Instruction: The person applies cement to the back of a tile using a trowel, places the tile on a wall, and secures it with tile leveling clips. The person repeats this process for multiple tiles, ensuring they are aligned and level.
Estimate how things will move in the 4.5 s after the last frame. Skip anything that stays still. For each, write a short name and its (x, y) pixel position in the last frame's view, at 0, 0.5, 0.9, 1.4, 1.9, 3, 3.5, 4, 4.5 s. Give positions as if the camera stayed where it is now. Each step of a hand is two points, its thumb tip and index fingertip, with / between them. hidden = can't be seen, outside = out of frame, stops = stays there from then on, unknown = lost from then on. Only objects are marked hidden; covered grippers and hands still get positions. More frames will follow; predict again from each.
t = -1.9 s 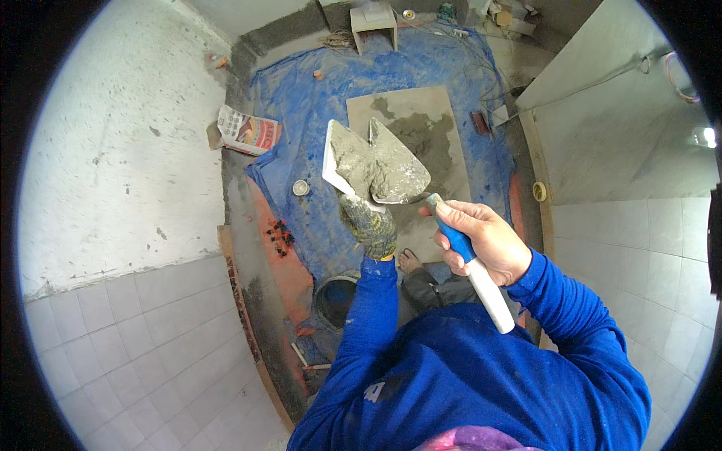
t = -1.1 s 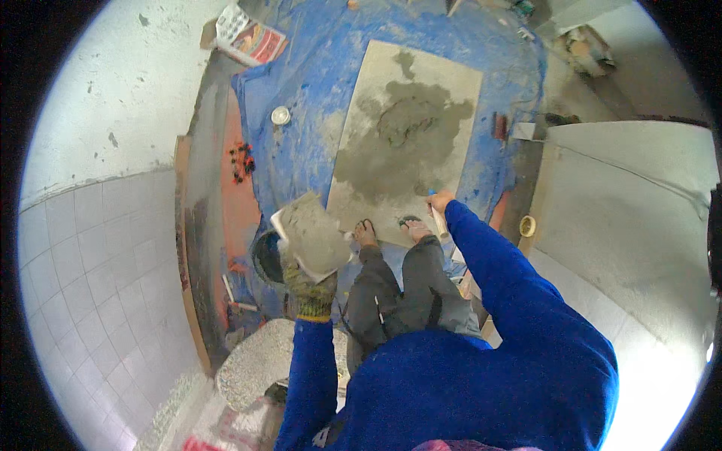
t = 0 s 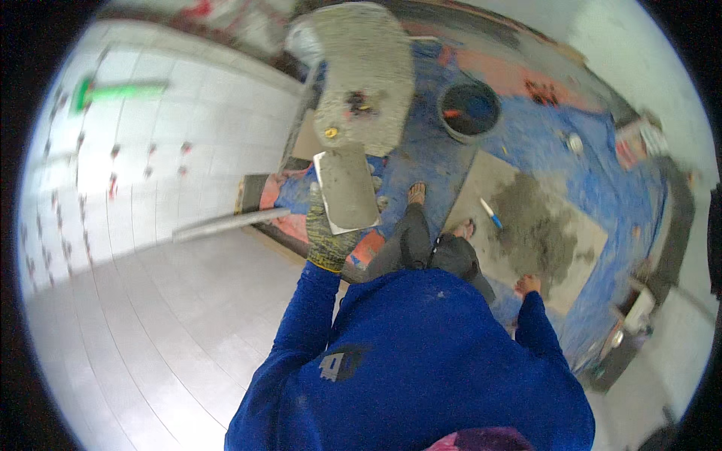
small cut tile with cement on its back: (346, 188) (216, 227) (140, 212) (134, 195) (95, 189) (65, 180) (69, 168) stops
left hand: (308, 187)/(346, 163) (181, 260)/(185, 221) (128, 257)/(118, 228) (117, 239)/(106, 211) (91, 236)/(76, 212) (89, 183)/(79, 189) (89, 179)/(79, 185) stops
right hand: (516, 274)/(513, 273) (507, 170)/(505, 172) (459, 176)/(462, 179) (178, 139)/(166, 134) (82, 198)/(73, 207) (46, 220)/(45, 215) (47, 199)/(47, 193) (48, 193)/(47, 185) (51, 194)/(48, 189)

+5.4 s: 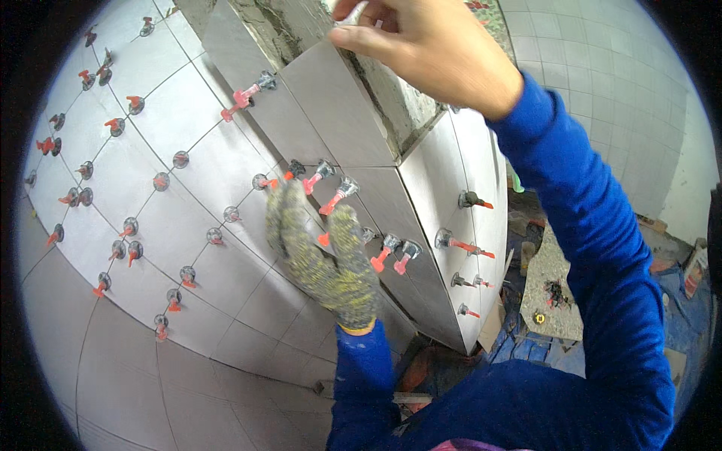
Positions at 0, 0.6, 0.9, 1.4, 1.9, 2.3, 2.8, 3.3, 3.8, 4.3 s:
small cut tile with cement on its back: (336, 107) (325, 116) (322, 125) (310, 127) (314, 132) (277, 172) (593, 278) (615, 322) (612, 339) (640, 333)
left hand: (338, 209)/(294, 185) (302, 107)/(249, 73) (342, 102)/(261, 74) (319, 96)/(260, 84) (299, 101)/(247, 88) (309, 151)/(258, 126) (590, 247)/(610, 245) (622, 296)/(623, 306) (621, 319)/(617, 335) (648, 316)/(647, 334)
right hand: (348, 32)/(354, 25) (535, 288)/(534, 285) (567, 309)/(567, 305) (575, 291)/(575, 285) (574, 315)/(575, 308) (590, 345)/(597, 336) (603, 398)/(608, 399) (614, 383)/(611, 389) (611, 380)/(605, 388) (619, 387)/(614, 390)

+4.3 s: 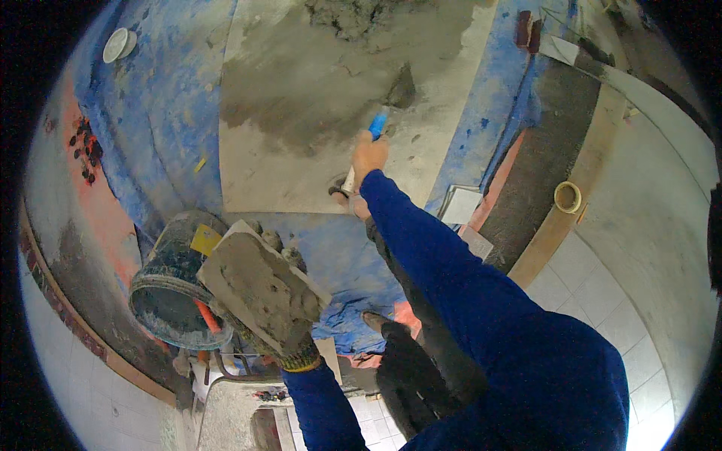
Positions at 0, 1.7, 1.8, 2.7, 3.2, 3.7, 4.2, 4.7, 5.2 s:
trowel with blue and white handle: (381, 117) (371, 148) (370, 149) (370, 150) (406, 102) (348, 181) (363, 191) (366, 166) (404, 114)
small cut tile with cement on its back: (263, 288) (317, 214) (321, 220) (331, 234) (281, 177) (259, 165) (298, 159) (303, 161) (258, 162)
left hand: (210, 302)/(247, 232) (330, 225)/(307, 192) (334, 230)/(313, 196) (298, 248)/(330, 211) (232, 202)/(257, 168) (220, 195)/(241, 157) (260, 171)/(282, 150) (263, 171)/(289, 139) (229, 197)/(235, 159)
right hand: (361, 129)/(364, 138) (393, 119)/(376, 117) (392, 117)/(374, 116) (389, 128)/(363, 119) (404, 120)/(406, 95) (384, 175)/(376, 156) (385, 202)/(386, 177) (399, 161)/(394, 135) (405, 121)/(407, 114)

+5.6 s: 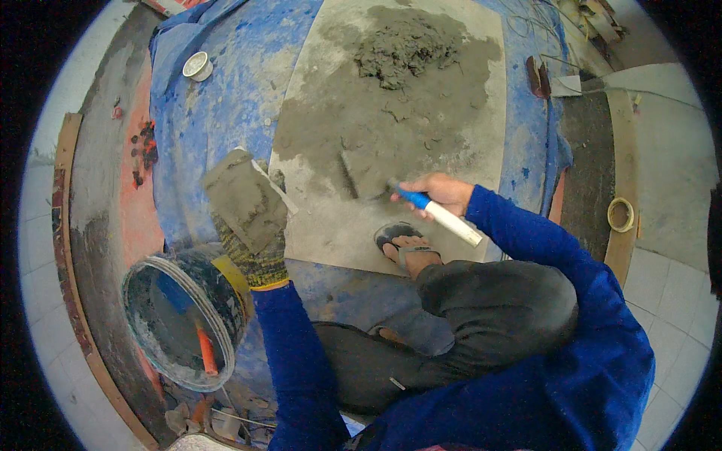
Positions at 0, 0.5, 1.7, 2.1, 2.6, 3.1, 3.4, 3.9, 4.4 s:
trowel with blue and white handle: (395, 188) (420, 106) (378, 165) (402, 133) (389, 151) (412, 135) (429, 115) (439, 114) hidden
small cut tile with cement on its back: (247, 200) (274, 190) (306, 162) (308, 154) (307, 148) (322, 150) (283, 154) hidden hidden
left hand: (217, 202)/(230, 176) (233, 199)/(252, 167) (268, 161)/(289, 131) (265, 161)/(292, 131) (269, 160)/(292, 130) (278, 161)/(295, 131) (236, 174)/(266, 141) unknown
right hand: (402, 185)/(398, 202) (421, 98)/(415, 110) (413, 176)/(397, 149) (434, 147)/(419, 121) (420, 172)/(409, 144) (426, 152)/(425, 131) (434, 127)/(430, 130) (505, 182)/(501, 165) (397, 249)/(384, 226)

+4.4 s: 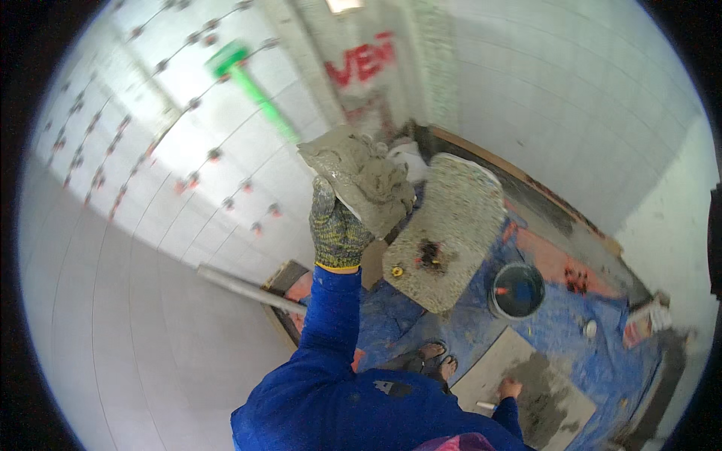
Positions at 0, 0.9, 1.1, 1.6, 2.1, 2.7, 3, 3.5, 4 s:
small cut tile with cement on its back: (358, 180) (169, 216) (140, 189) (129, 143) (145, 126) stops
left hand: (315, 183)/(354, 149) (167, 220)/(178, 200) (142, 199)/(160, 175) (157, 155)/(163, 150) (172, 143)/(175, 140) (173, 149)/(172, 143) (169, 140)/(160, 136) (171, 138)/(167, 133) (171, 142)/(167, 136)
right hand: (499, 381)/(504, 379) (179, 221)/(162, 218) (136, 192)/(123, 188) (111, 135)/(112, 127) (122, 118)/(128, 110) (129, 111)/(134, 102) (133, 109)/(138, 98) (135, 106)/(140, 95) (132, 109)/(133, 100)

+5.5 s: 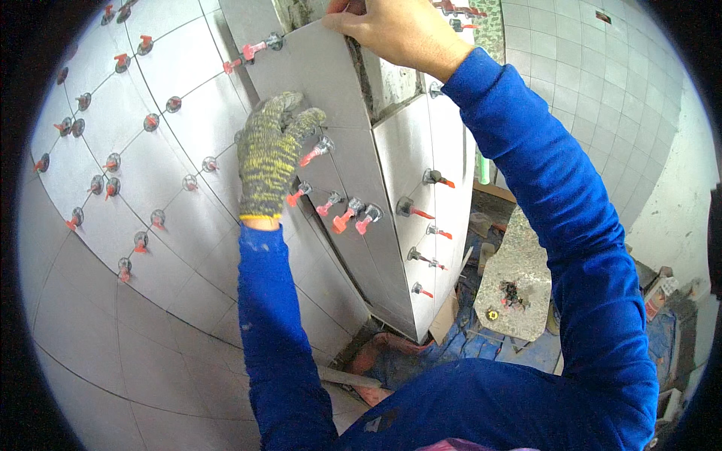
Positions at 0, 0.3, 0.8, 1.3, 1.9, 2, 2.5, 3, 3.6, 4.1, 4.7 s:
left hand: (314, 123)/(302, 107) (365, 111)/(300, 94) (376, 102)/(296, 81) (340, 124)/(302, 92) (284, 143)/(279, 116) (274, 151)/(270, 126) (283, 141)/(280, 115) (351, 226)/(339, 201) (259, 139)/(261, 110) (224, 142)/(215, 115) (371, 399)/(369, 398)
right hand: (341, 15)/(346, 11) (337, 14)/(345, 11) (338, 8)/(347, 8) (437, 58)/(441, 57) (514, 283)/(513, 286) (516, 315)/(517, 315) (539, 357)/(540, 353) (541, 308)/(542, 306) (548, 302)/(548, 300) (547, 321)/(549, 319) (530, 344)/(534, 344)

